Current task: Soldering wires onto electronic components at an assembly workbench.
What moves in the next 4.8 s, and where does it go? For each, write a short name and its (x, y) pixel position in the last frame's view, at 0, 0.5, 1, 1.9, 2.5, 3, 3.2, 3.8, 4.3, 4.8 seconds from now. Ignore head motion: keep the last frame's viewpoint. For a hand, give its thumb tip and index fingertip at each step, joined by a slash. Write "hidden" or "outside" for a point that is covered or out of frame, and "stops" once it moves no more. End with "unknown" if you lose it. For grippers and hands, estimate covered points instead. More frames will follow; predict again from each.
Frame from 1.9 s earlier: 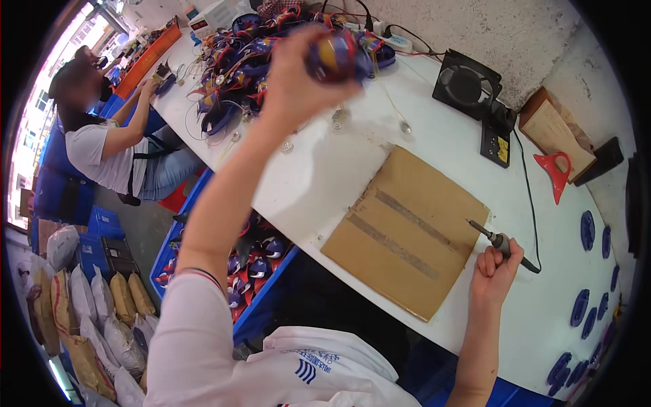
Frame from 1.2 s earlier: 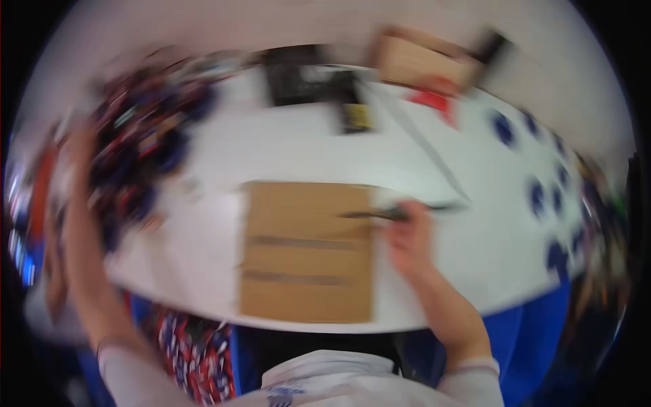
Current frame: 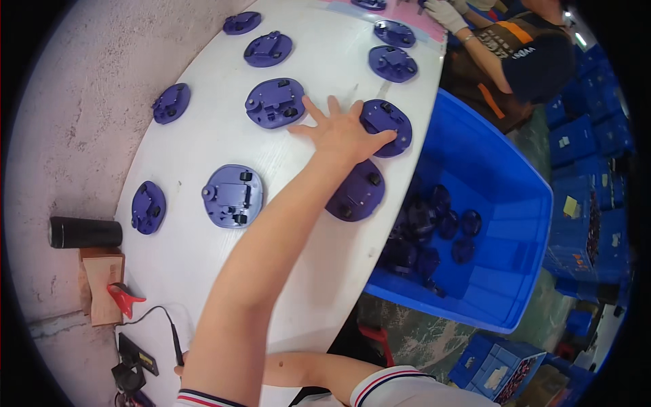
purple wheeled toy base: (267, 49) (267, 49) (267, 49) (267, 49) (267, 49) (267, 49) (267, 49) (228, 130) (303, 202) (187, 372)
purple wheeled toy base: (148, 207) (148, 207) (148, 207) (148, 207) (136, 253) (181, 333) stops
purple wheeled toy base: (233, 195) (233, 195) (233, 195) (233, 195) (233, 195) (233, 195) (182, 230) (186, 257) stops
purple wheeled toy base: (386, 127) (236, 258) stops
purple wheeled toy base: (171, 103) (171, 103) (171, 103) (174, 100) (136, 219) (222, 312) stops
purple wheeled toy base: (393, 63) (393, 63) (358, 52) (235, 250) stops
left hand: (381, 138)/(352, 106) (319, 81)/(292, 44) (355, 72)/(341, 39) (196, 99)/(160, 101) (148, 241)/(131, 204) (172, 297)/(163, 255) (185, 248)/(178, 210) (245, 171)/(205, 137) (309, 275)/(282, 214) outside
right hand: (191, 379)/(197, 380) (184, 384)/(185, 380) (174, 377)/(179, 376) (180, 362)/(184, 367) (182, 361)/(188, 366) (177, 360)/(190, 368) (173, 359)/(184, 366) (170, 348)/(174, 354) (169, 340)/(167, 338) (172, 352)/(178, 354)

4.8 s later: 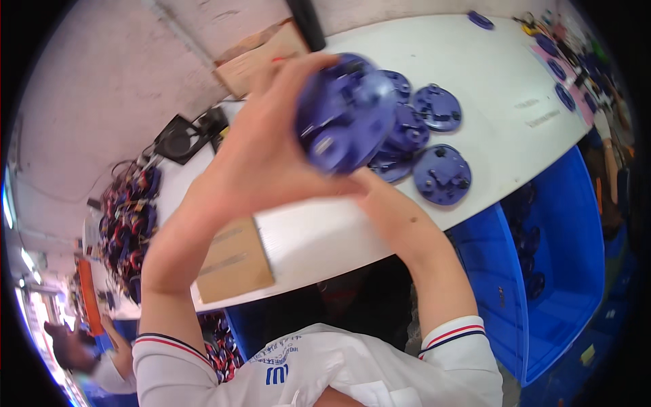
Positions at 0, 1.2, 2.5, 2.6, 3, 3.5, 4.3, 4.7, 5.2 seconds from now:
soldering iron: hidden (269, 135) (303, 134) (289, 135) (258, 156) (268, 152) (280, 151) (275, 152) (276, 155)
black winged toy shell with wires: hidden hidden hidden hidden hidden hidden (196, 335) (131, 336) (172, 244)
purple wheeled toy base: (346, 112) (219, 239) (211, 236) (211, 236) (223, 234) (233, 238) (213, 247) stops
purple wheeled toy base: (350, 106) (350, 106) (288, 185) (339, 148) stops
left hand: (340, 183)/(323, 72) (228, 262)/(194, 220) (256, 177)/(251, 163) (246, 199)/(226, 177) (241, 251)/(202, 232) (244, 254)/(215, 218) (179, 329)/(184, 328) (102, 329)/(114, 335) (148, 269)/(152, 262)
right hand: (282, 136)/(284, 144) (264, 128)/(260, 136) (301, 116)/(296, 127) (288, 118)/(281, 129) (257, 143)/(251, 151) (268, 138)/(262, 147) (279, 142)/(275, 147) stops

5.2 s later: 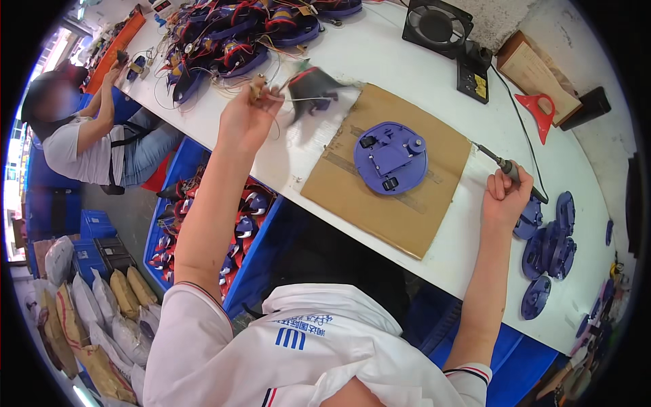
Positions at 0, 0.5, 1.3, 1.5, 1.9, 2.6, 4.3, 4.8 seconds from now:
soldering iron: (510, 169) (508, 170) (470, 159) (485, 179) (481, 188) (469, 198) stops
black winged toy shell with wires: (313, 86) (318, 94) (319, 106) (325, 114) (333, 107) (346, 94) stops
left hand: (246, 79)/(260, 76) (283, 84)/(272, 80) (379, 159)/(384, 150) (388, 158)/(394, 150) (369, 62)/(373, 60) (380, 193)/(383, 196) (387, 190)/(389, 193) (387, 190)/(389, 194)
right hand: (520, 168)/(512, 162) (519, 171)/(509, 162) (487, 158)/(473, 153) (499, 171)/(486, 167) (498, 182)/(485, 178) (486, 192)/(474, 190) stops

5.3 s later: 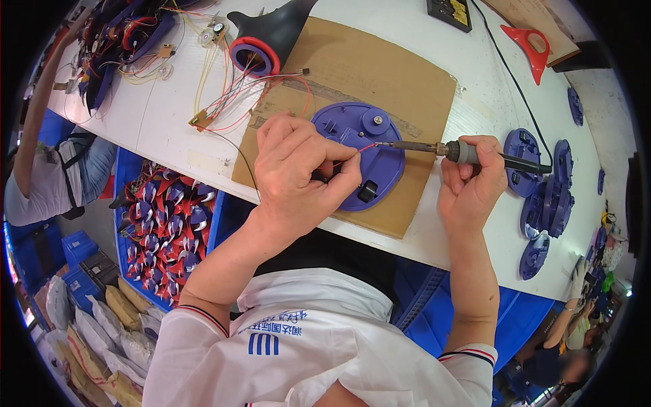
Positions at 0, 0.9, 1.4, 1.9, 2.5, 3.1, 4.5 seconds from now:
soldering iron: (461, 153) (476, 148) (491, 144) (487, 141) (499, 139) (505, 134) (479, 136)
black winged toy shell with wires: (267, 37) (267, 37) (267, 37) (267, 37) (267, 37) (252, 13) (250, 16)
purple wheeled toy base: (358, 156) (358, 156) (358, 156) (358, 156) (358, 156) (359, 154) (368, 119)
left hand: (343, 155)/(346, 163) (363, 189)/(363, 154) (277, 147)/(285, 139) (280, 212)/(280, 212) (326, 139)/(324, 125) outside (309, 169)/(313, 146)
right hand: (486, 143)/(467, 140) (496, 141)/(481, 137) (508, 141)/(494, 135) (507, 134)/(489, 126) (520, 134)/(501, 123) (526, 133)/(506, 125) (501, 129)/(481, 124)

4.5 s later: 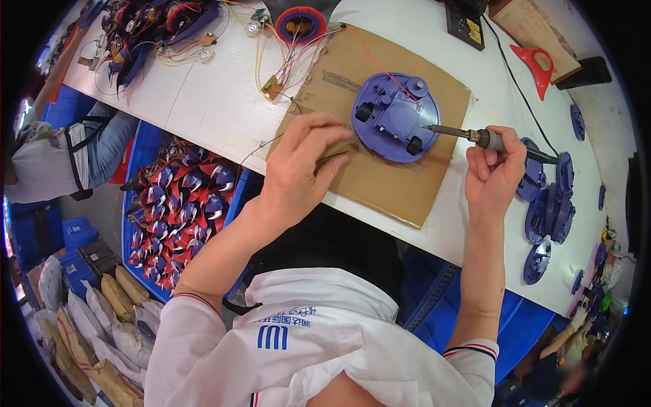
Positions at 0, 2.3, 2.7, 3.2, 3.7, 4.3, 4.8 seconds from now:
soldering iron: (489, 139) (461, 138) (464, 140) (477, 139) (502, 138) (529, 142) (530, 144)
purple wheeled toy base: (396, 117) (396, 117) (396, 117) (396, 117) (396, 117) (396, 117) (362, 67)
left hand: (338, 159)/(346, 136) (362, 140)/(358, 151) (363, 139)/(359, 150) (362, 140)/(358, 149) (371, 150)/(369, 134) (394, 206)/(378, 87) (364, 65)/(338, 33)
right hand: (508, 133)/(491, 129) (484, 129)/(467, 126) (486, 131)/(468, 128) (498, 133)/(478, 128) (521, 135)/(504, 126) (542, 141)/(530, 134) (539, 142)/(532, 137)

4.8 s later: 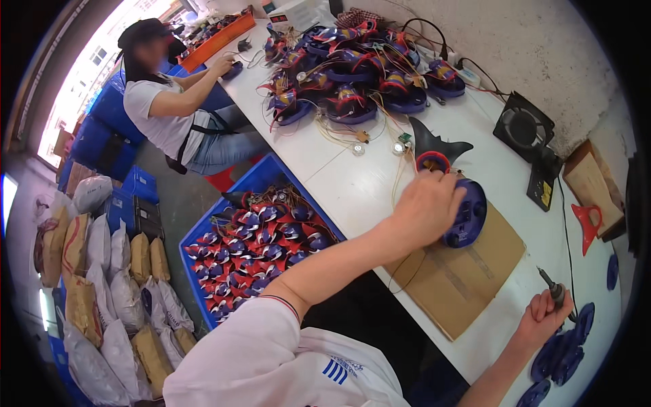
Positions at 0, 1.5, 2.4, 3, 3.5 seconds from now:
soldering iron: (557, 293) hidden (597, 266) (546, 281) (547, 279)
black winged toy shell with wires: (434, 153) (310, 128) (304, 109) stops
purple wheeled toy base: (461, 213) (297, 120) hidden hidden hidden
purple wheeled toy base: (543, 304) (543, 304) (548, 321) (458, 254) (473, 260)
left hand: (463, 213)/(455, 182) (333, 135)/(296, 116) (539, 338)/(562, 307) (442, 285)/(453, 231) (298, 214)/(293, 204)

